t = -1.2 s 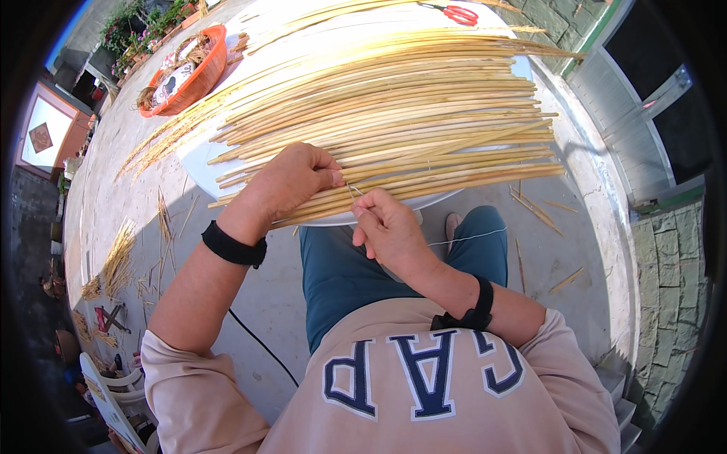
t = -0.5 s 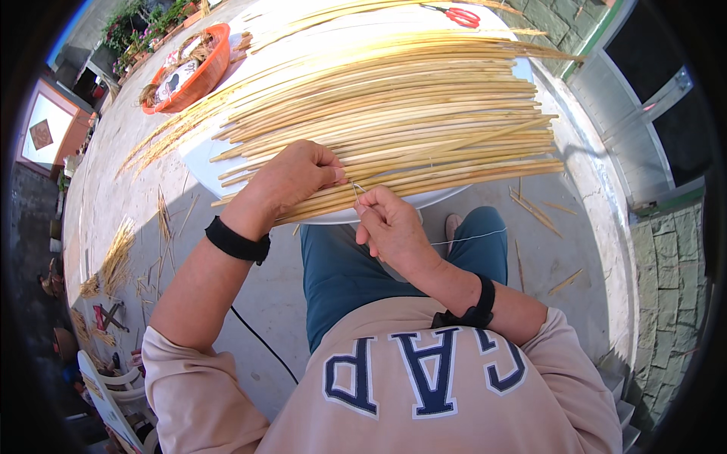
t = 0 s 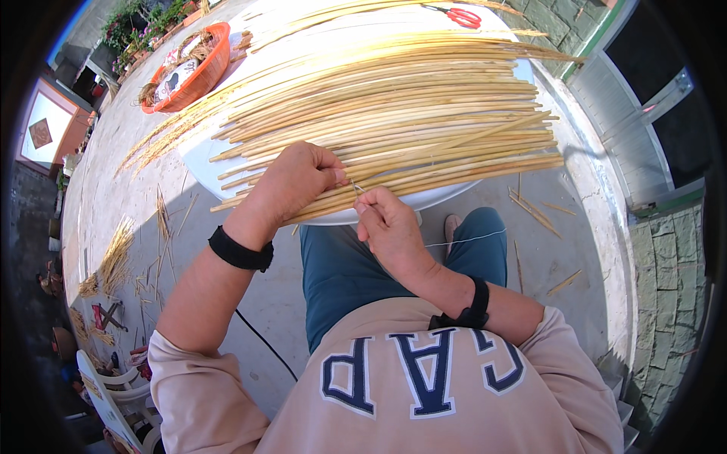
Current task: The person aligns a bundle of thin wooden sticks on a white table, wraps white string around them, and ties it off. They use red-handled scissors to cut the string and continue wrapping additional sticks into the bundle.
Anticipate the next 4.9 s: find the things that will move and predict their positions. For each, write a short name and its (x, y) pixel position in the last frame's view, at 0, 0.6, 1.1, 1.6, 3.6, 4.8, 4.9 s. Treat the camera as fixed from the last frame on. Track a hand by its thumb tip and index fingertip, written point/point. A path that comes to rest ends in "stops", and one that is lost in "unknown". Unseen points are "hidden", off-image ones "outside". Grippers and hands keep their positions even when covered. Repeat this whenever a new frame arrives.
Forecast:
bundle of thin wooden sticks: (400, 183) (397, 180) (398, 182) (386, 188) (405, 194) (397, 189) (396, 191)
white string: (463, 239) (459, 240) (459, 241) (395, 250) hidden hidden (510, 225)
left hand: (342, 177)/(339, 179) (340, 176)/(341, 173) (344, 180)/(344, 171) (352, 179)/(350, 174) (351, 178)/(354, 169) (330, 165)/(332, 155) (331, 166)/(332, 157)
right hand: (357, 205)/(357, 209) (359, 203)/(356, 207) (358, 197)/(357, 206) (385, 184)/(390, 186) unknown

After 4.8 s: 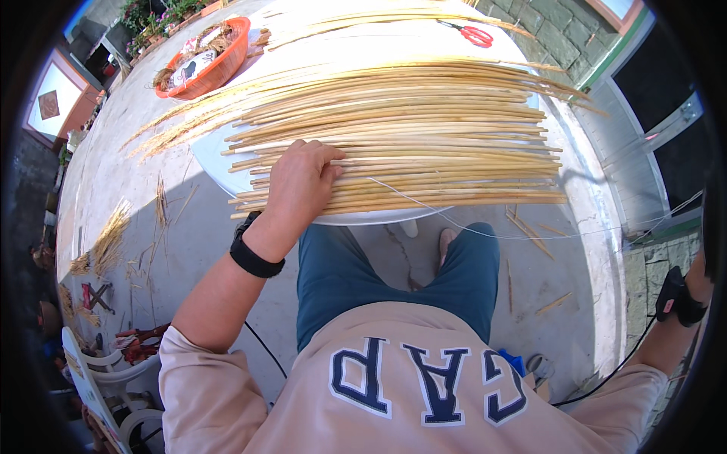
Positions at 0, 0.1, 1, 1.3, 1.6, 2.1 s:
bundle of thin wooden sticks: (398, 196) (397, 197) (386, 172) (383, 179) stops
white string: hidden (504, 238) (385, 208) stops
left hand: (336, 167)/(339, 158) (336, 168)/(338, 159) (342, 200)/(347, 167) (369, 226)/(352, 172) (366, 228)/(349, 175) (363, 233)/(356, 186)

